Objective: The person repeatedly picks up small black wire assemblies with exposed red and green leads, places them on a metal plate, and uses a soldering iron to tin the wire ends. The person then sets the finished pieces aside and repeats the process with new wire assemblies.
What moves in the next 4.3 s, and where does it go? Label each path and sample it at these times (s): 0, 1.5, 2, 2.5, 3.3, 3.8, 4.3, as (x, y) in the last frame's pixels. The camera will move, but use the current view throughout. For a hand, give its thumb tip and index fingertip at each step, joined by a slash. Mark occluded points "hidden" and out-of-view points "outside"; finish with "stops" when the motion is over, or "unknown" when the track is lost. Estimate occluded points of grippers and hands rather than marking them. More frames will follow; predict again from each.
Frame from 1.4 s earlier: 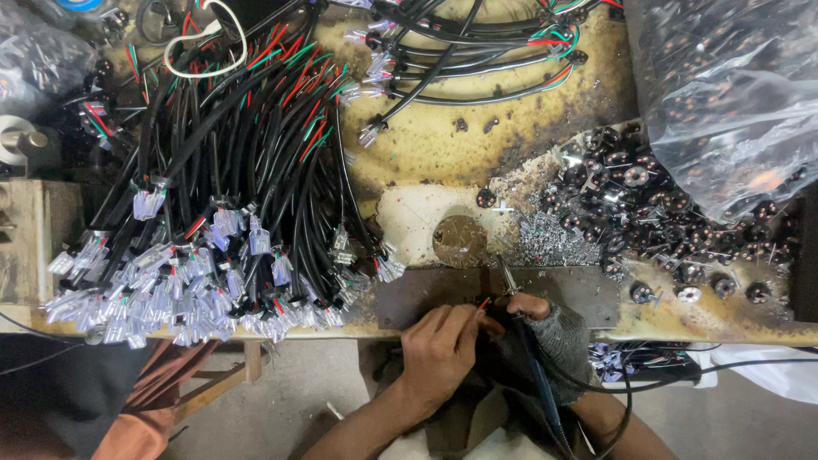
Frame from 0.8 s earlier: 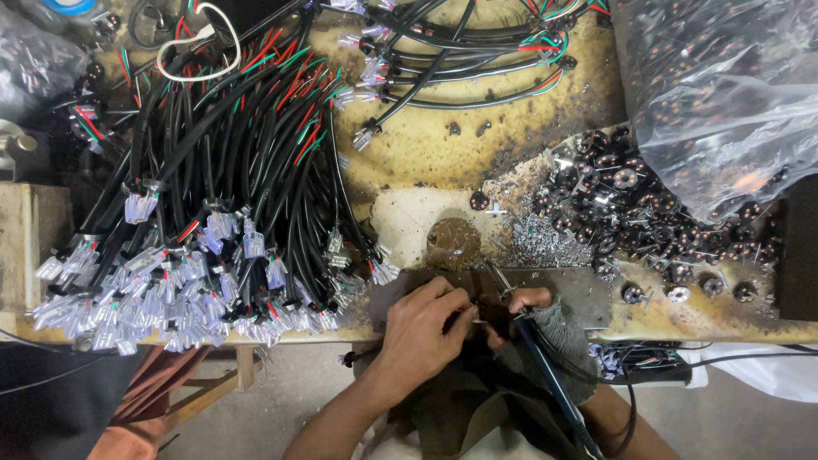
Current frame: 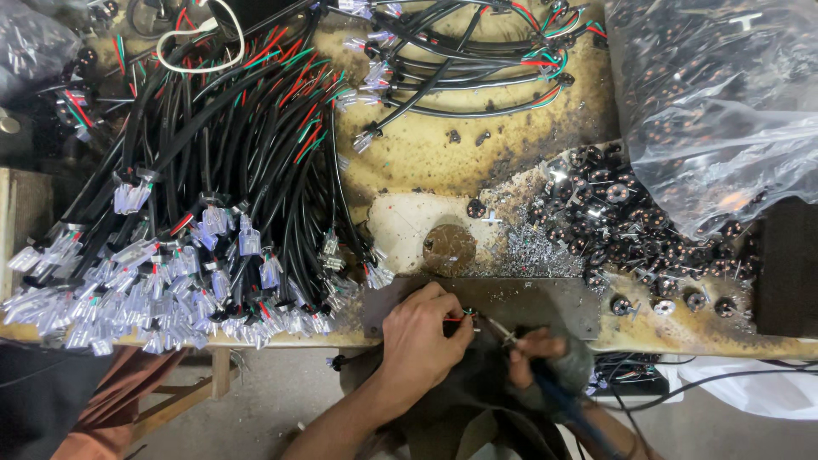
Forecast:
blue-handled soldering iron: (552, 387) (553, 386) (548, 388) (568, 258) (559, 348) (541, 343) (534, 346)
left hand: (469, 319)/(453, 321) (470, 319)/(453, 318) (471, 319)/(453, 321) (470, 316)/(455, 315) (475, 314)/(459, 318) (477, 315)/(461, 318) (467, 322)/(436, 293)
right hand: (526, 346)/(532, 347) (528, 349)/(526, 353) (518, 348)/(521, 349) (559, 212)/(547, 211) (504, 306)/(531, 294) (492, 311)/(507, 304) (490, 311)/(522, 305)

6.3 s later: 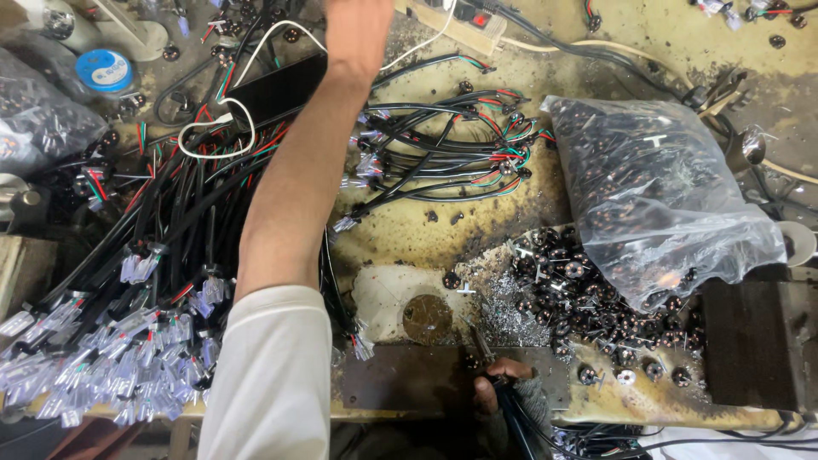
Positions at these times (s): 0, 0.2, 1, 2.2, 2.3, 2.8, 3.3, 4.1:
blue-handled soldering iron: (507, 406) (507, 409) (507, 409) (507, 410) (508, 404) (509, 398) (515, 404) (549, 404)
black wire assembly with red and green leads: hidden hidden hidden hidden hidden hidden (324, 226) (466, 382)
small bunch of black wire assemblies with round contacts: (441, 153) (441, 153) (441, 153) (441, 153) (441, 153) (448, 117) (440, 122) (440, 122)
right hand: (480, 381)/(495, 373) (480, 377)/(495, 370) (479, 379)/(494, 370) (474, 376)/(493, 369) (476, 373)/(494, 369) (480, 365)/(499, 356) (497, 386)/(492, 370) (495, 376)/(518, 355)

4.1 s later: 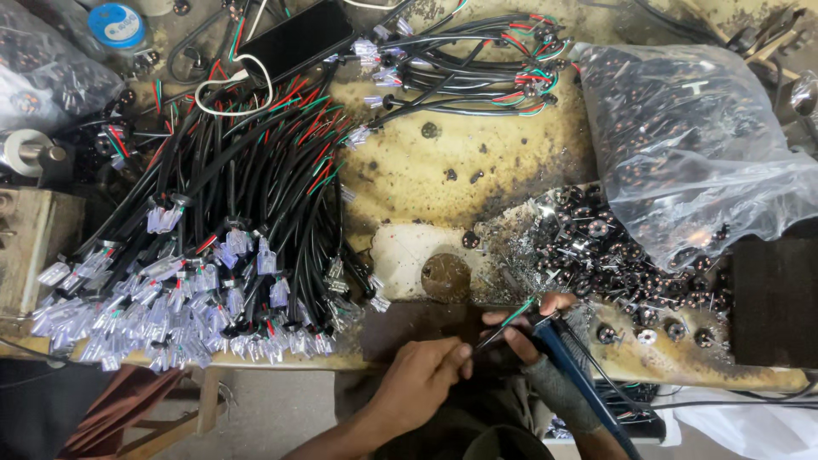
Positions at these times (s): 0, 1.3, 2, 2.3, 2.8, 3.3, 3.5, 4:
blue-handled soldering iron: (566, 364) (557, 376) (556, 380) (542, 385) (546, 383) (526, 398) (525, 398) (566, 424)
black wire assembly with red and green leads: (483, 342) (471, 339) (467, 364) (461, 368) (424, 331) (449, 350) (452, 352) (459, 350)
left hand: (467, 348)/(459, 371) (477, 344)/(468, 346) (475, 359)/(473, 347) (465, 361)/(460, 350) (437, 325)/(432, 320) (469, 355)/(463, 344) (470, 355)/(463, 346) (476, 355)/(467, 344)
right hand: (512, 337)/(535, 317) (499, 347)/(536, 322) (494, 357)/(527, 333) (483, 351)/(513, 337) (500, 344)/(511, 331) (513, 344)/(508, 356) (485, 364)/(506, 346) (534, 384)/(543, 376)

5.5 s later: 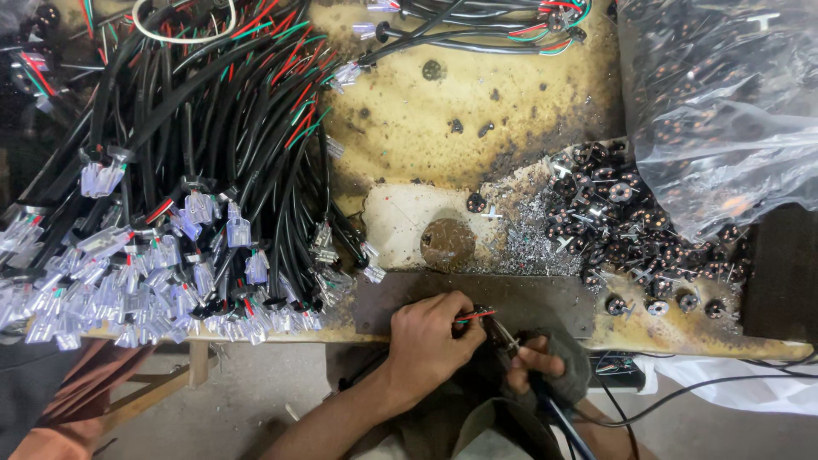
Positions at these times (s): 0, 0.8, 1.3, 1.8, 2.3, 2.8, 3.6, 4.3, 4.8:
blue-handled soldering iron: (543, 399) (532, 380) (544, 332) (554, 374) (541, 364) (548, 351) (535, 353) (517, 368) (518, 366)
black wire assembly with red and green leads: (459, 318) (458, 316) (460, 314) (459, 330) (467, 319) (468, 324) (420, 297) (458, 323) (450, 321)
left hand: (477, 321)/(466, 315) (474, 321)/(463, 313) (479, 319)/(459, 313) (478, 328)/(465, 317) (475, 323)/(472, 311) (476, 333)/(473, 320) (427, 279)/(421, 287) (466, 326)/(461, 321) (461, 322)/(453, 322)
right hand: (524, 353)/(534, 347) (518, 352)/(521, 335) (485, 313)/(515, 285) (494, 353)/(530, 329) (492, 331)/(492, 319) (485, 322)/(487, 324) (476, 324)/(501, 310) (505, 318)/(493, 330) (467, 332)/(485, 318)

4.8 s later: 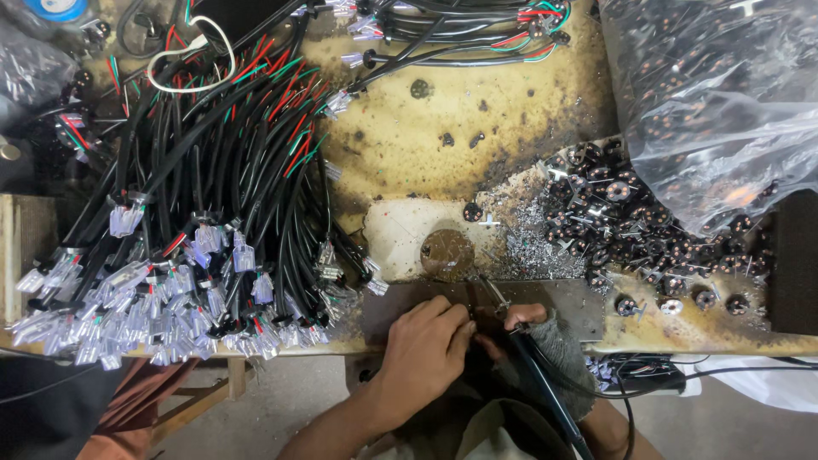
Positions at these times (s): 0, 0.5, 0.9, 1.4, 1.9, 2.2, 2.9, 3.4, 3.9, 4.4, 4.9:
blue-handled soldering iron: (537, 371) (570, 396) (564, 392) (566, 398) (565, 391) (553, 397) (577, 344) (581, 348) (547, 359) (551, 346) (554, 345)
left hand: (471, 328)/(463, 329) (476, 324)/(461, 330) stops
right hand: (483, 338)/(501, 323) (523, 345)/(522, 354) (528, 353)/(534, 341) (527, 355)/(531, 348) (535, 346)/(537, 341) (528, 361)/(531, 358) (543, 326)/(535, 317) (565, 296)/(564, 270) (555, 295)/(536, 280) (501, 309)/(519, 299) (496, 309)/(519, 298)

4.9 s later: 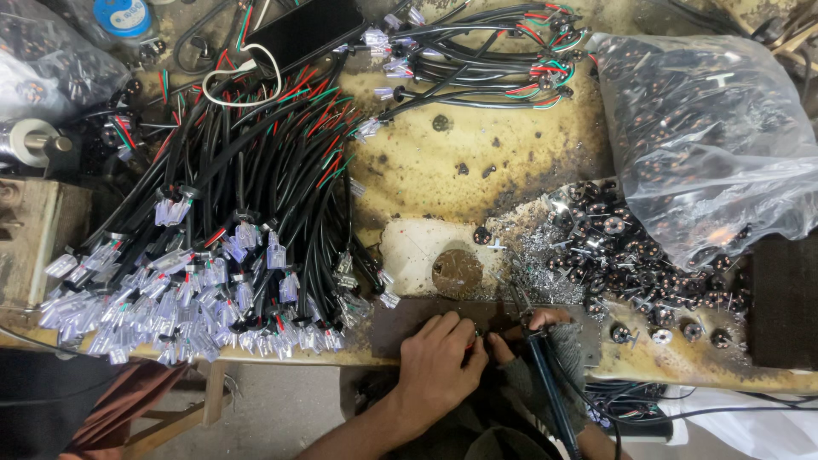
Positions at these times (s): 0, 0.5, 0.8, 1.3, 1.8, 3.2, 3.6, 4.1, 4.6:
blue-handled soldering iron: (547, 377) (536, 377) (556, 370) (551, 373) (577, 373) (570, 375) (570, 383) (538, 385) (579, 410)
black wire assembly with red and green leads: (470, 345) (462, 346) (449, 357) (477, 126) stops
black wire assembly with red and green leads: hidden hidden hidden (336, 210) (487, 356) (449, 355) (433, 333) (422, 306) (461, 343)
left hand: (478, 343)/(467, 344) (476, 349)/(456, 328) (446, 371)/(440, 354) (332, 230)/(329, 239) (474, 372)/(462, 373) (487, 356)/(478, 348) (449, 327)/(445, 320) (440, 304)/(430, 300) (482, 350)/(477, 335)
right hand: (491, 338)/(514, 328) (489, 334)/(520, 315) (494, 336)/(504, 331) (516, 338)/(535, 327) (515, 332)/(550, 318) (504, 348)/(542, 328) (505, 349)/(534, 335) (519, 341)/(515, 339) (536, 367)/(552, 356)

